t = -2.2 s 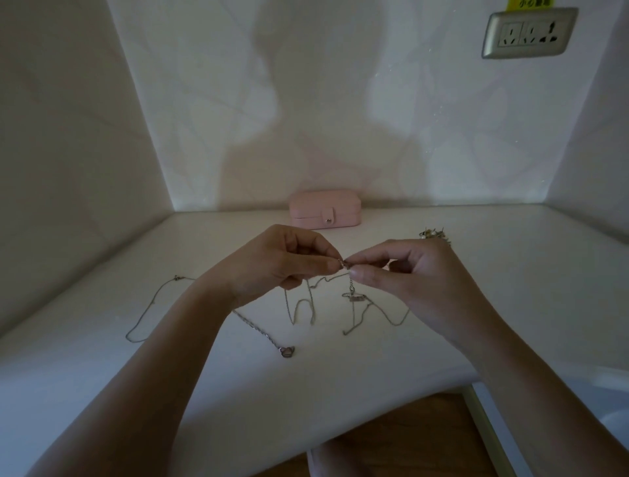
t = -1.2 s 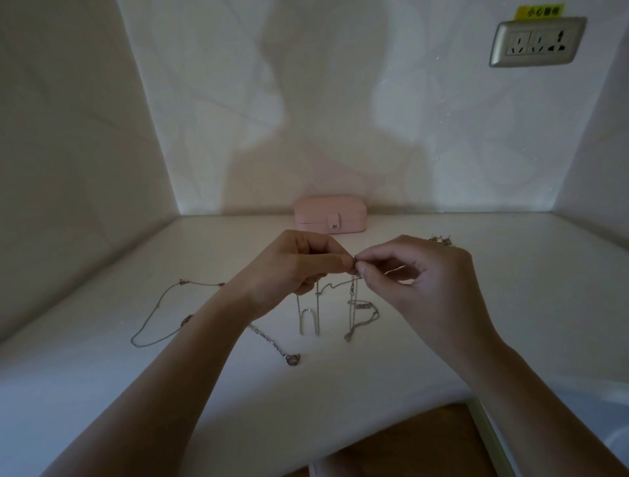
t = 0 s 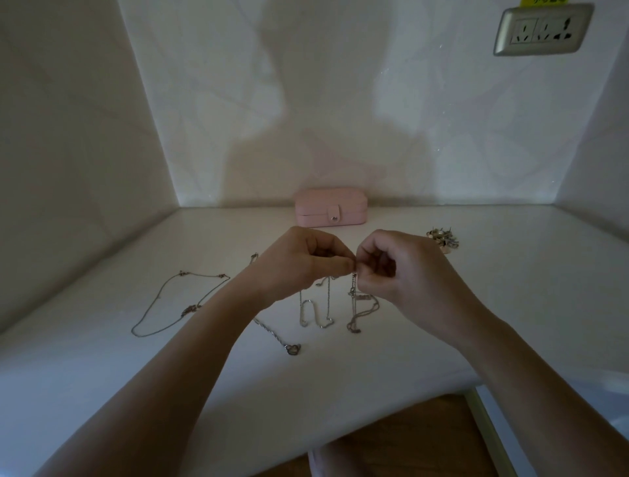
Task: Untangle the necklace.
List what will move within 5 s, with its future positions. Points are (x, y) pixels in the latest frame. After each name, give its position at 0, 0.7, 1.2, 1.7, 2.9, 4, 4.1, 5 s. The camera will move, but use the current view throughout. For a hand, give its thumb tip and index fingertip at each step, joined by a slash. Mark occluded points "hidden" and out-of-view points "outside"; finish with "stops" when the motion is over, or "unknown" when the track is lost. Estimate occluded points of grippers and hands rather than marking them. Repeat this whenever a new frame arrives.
tangled silver necklace chains with heart and bar pendants: (353, 289) (355, 288) (356, 286) (361, 283) (355, 278) (343, 274) (353, 273) (340, 270)
left hand: (350, 266)/(354, 271) (354, 262)/(357, 268) (346, 235)/(359, 245) (359, 252)/(361, 243) (349, 239)/(357, 240) (338, 225)/(340, 233) stops
right hand: (353, 274)/(358, 277) (360, 259)/(365, 263) (357, 251)/(365, 256) (360, 246)/(364, 252) (360, 231)/(358, 239) (347, 231)/(343, 237) (344, 230)/(346, 235) (335, 232)/(333, 229)

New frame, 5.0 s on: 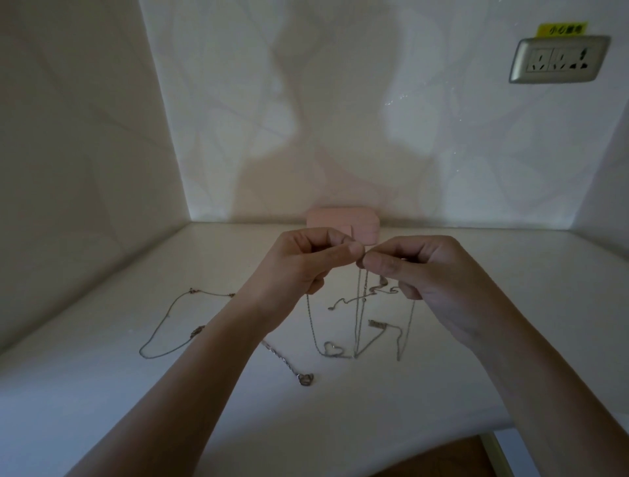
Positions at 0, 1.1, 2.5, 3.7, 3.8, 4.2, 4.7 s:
tangled silver necklace chains with heart and bar pendants: (361, 300) (377, 337) (369, 322) (382, 294) (387, 292) (420, 295) (428, 285)
left hand: (361, 252)/(362, 263) (394, 314)/(387, 316) (363, 311)/(358, 322) (297, 268)/(291, 332) (307, 294)/(313, 354) (327, 352)/(345, 339) (385, 368)/(343, 278)
right hand: (357, 262)/(353, 257) (393, 302)/(381, 300) (382, 282)/(388, 295) (429, 271)/(422, 260) (451, 235)/(450, 245) (518, 213)/(553, 265) (515, 271)/(504, 250)

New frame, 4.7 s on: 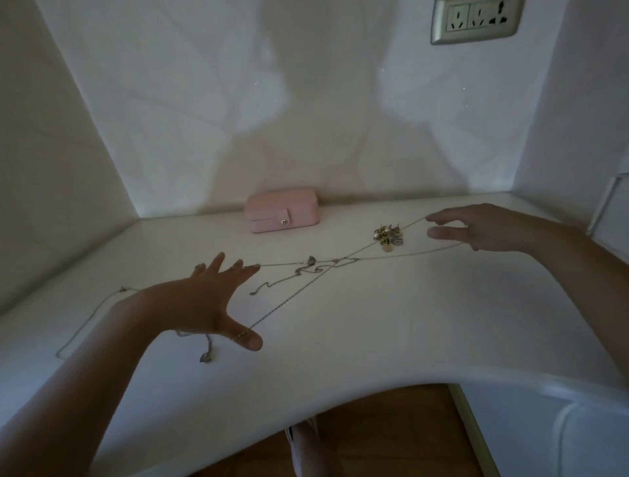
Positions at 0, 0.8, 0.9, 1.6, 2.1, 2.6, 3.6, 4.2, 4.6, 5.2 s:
tangled silver necklace chains with heart and bar pendants: (339, 263) (358, 296) (364, 297) (364, 279) (367, 277) (370, 277) (371, 270) (379, 270) (368, 269) (367, 260)
left hand: (261, 348)/(260, 263) (353, 282)/(356, 260) (358, 283)/(357, 263) (351, 267)/(362, 278) (372, 288)/(372, 288) (383, 286)/(371, 282) (368, 288)/(364, 281) (365, 298)/(354, 287) (353, 288)/(340, 273) (369, 270)/(349, 284)
right hand: (428, 240)/(425, 220) (361, 301)/(358, 290) (365, 297)/(366, 292) (365, 278)/(370, 279) (367, 269)/(367, 268) (367, 272)/(368, 276) (374, 245)/(386, 264) (373, 264)/(372, 268) (384, 281)/(372, 280) (377, 241)/(358, 265)

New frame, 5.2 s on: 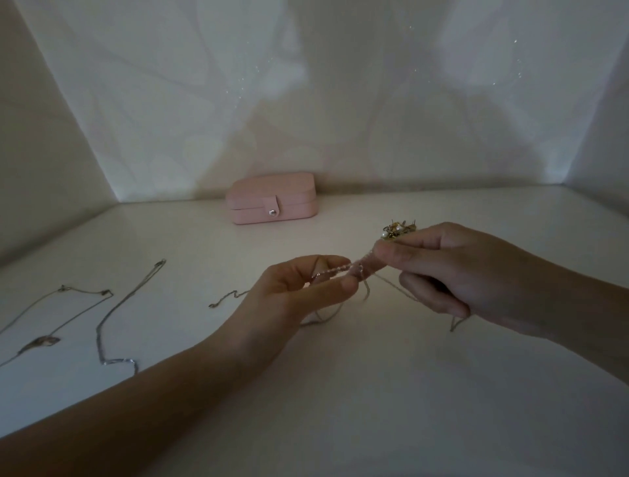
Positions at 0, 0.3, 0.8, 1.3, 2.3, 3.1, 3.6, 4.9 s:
tangled silver necklace chains with heart and bar pendants: (360, 273) (351, 277) (358, 275) (365, 283) (356, 286) (363, 294) (368, 298) (370, 296)
left hand: (362, 289)/(333, 306) (349, 278)/(351, 255) (353, 274)/(361, 286) (359, 288)/(367, 291) (372, 283)/(352, 288) (368, 286)/(373, 288) (378, 305)/(366, 308) (362, 288)/(372, 294)
right hand: (375, 247)/(346, 282) (375, 244)/(327, 267) (376, 240)/(321, 257) (376, 248)/(334, 257) (367, 237)/(354, 266) (380, 258)/(355, 251) (361, 268)/(362, 284) (366, 268)/(368, 284)

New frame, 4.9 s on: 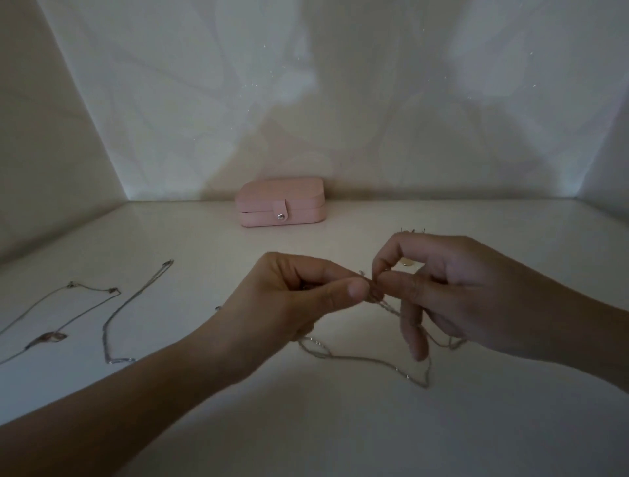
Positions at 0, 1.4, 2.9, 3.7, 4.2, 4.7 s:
tangled silver necklace chains with heart and bar pendants: (383, 306) (375, 311) (372, 330) (370, 338) (376, 332) (373, 322)
left hand: (376, 298)/(385, 304) (398, 359)/(373, 317) (379, 326)/(382, 320) (364, 313)/(360, 331) (390, 322)/(393, 320) (385, 307)/(383, 292)
right hand: (379, 278)/(381, 294) (438, 301)/(360, 223) (370, 317)/(372, 320) (383, 285)/(399, 309) (383, 310)/(394, 316) (380, 310)/(388, 307)

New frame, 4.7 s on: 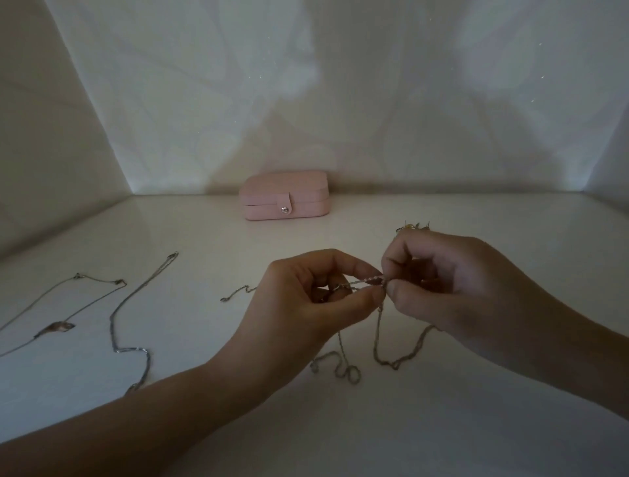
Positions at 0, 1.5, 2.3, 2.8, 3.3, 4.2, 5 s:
tangled silver necklace chains with heart and bar pendants: (378, 311) (383, 307) (382, 303) (389, 319) (379, 316) (379, 333) (388, 334)
left hand: (391, 296)/(388, 282) (391, 289)/(392, 273) (385, 279)/(379, 281) (376, 287)/(379, 293) (383, 282)/(376, 293) (380, 301)/(379, 314) (387, 304)/(391, 308)
right hand: (386, 299)/(394, 297) (382, 300)/(371, 279) (367, 287)/(377, 284) (382, 302)/(386, 293) (371, 300)/(369, 282) (371, 319)/(374, 308) (378, 292)/(393, 308)

